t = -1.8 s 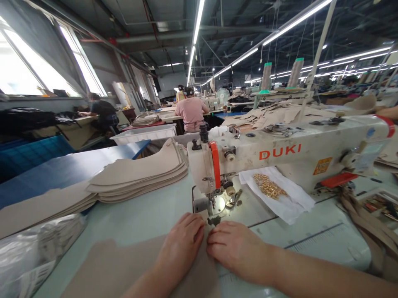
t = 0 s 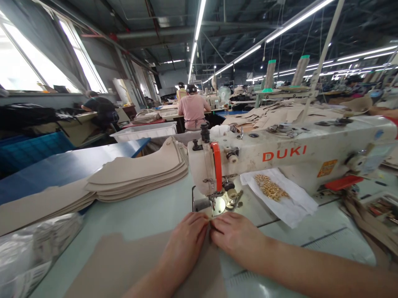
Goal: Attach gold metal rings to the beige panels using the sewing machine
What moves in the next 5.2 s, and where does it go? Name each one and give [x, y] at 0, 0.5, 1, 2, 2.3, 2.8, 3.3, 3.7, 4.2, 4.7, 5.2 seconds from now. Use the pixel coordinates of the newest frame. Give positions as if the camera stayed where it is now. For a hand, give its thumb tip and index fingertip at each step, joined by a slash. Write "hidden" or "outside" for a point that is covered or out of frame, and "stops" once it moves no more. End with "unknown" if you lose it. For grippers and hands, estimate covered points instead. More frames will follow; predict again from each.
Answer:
beige fabric panel: [149, 267] [163, 246] [163, 245] [157, 256] [158, 248] [159, 247] [159, 248] [158, 249] [155, 255] outside [102, 295]
gold metal ring with beige tab: hidden hidden hidden hidden hidden hidden hidden hidden hidden [192, 232] [169, 219]
left hand: [207, 223]/[213, 226] [212, 208]/[217, 210] [211, 207]/[216, 208] [211, 221]/[215, 209] [211, 220]/[215, 209] [212, 217]/[214, 206] [211, 218]/[213, 206] [211, 217]/[214, 206] [209, 220]/[214, 207] [182, 253]/[193, 231] [158, 233]/[161, 209]
right hand: [215, 243]/[214, 238] [219, 225]/[215, 221] [220, 224]/[215, 220] [219, 233]/[218, 231] [218, 228]/[218, 227] [219, 225]/[218, 225] [219, 225]/[217, 225] [218, 226]/[217, 226] [218, 229]/[215, 228] [195, 260]/[193, 258] [186, 248]/[180, 244]

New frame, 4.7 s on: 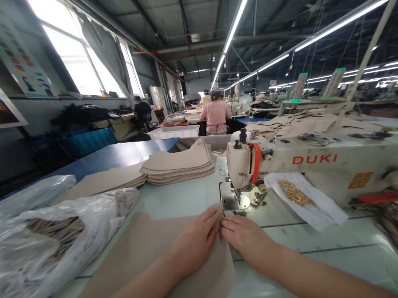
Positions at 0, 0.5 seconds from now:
beige fabric panel: [167, 252] [160, 243]
gold metal ring with beige tab: [222, 215] [204, 201]
left hand: [216, 228]/[223, 214] [195, 210]/[197, 193]
right hand: [224, 238]/[221, 237] [217, 226]/[212, 223]

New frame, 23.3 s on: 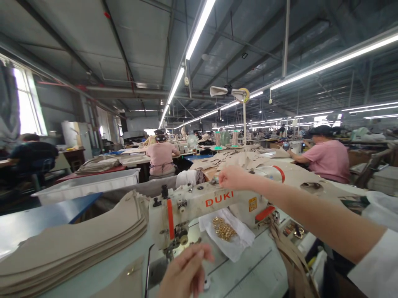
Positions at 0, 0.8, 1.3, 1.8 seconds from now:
left hand: [207, 235]/[210, 236] [209, 216]/[209, 220] [209, 216]/[207, 220] [212, 219]/[211, 225]
right hand: [225, 185]/[223, 189] [211, 175]/[215, 181] [215, 172]/[217, 177] [244, 151]/[243, 155]

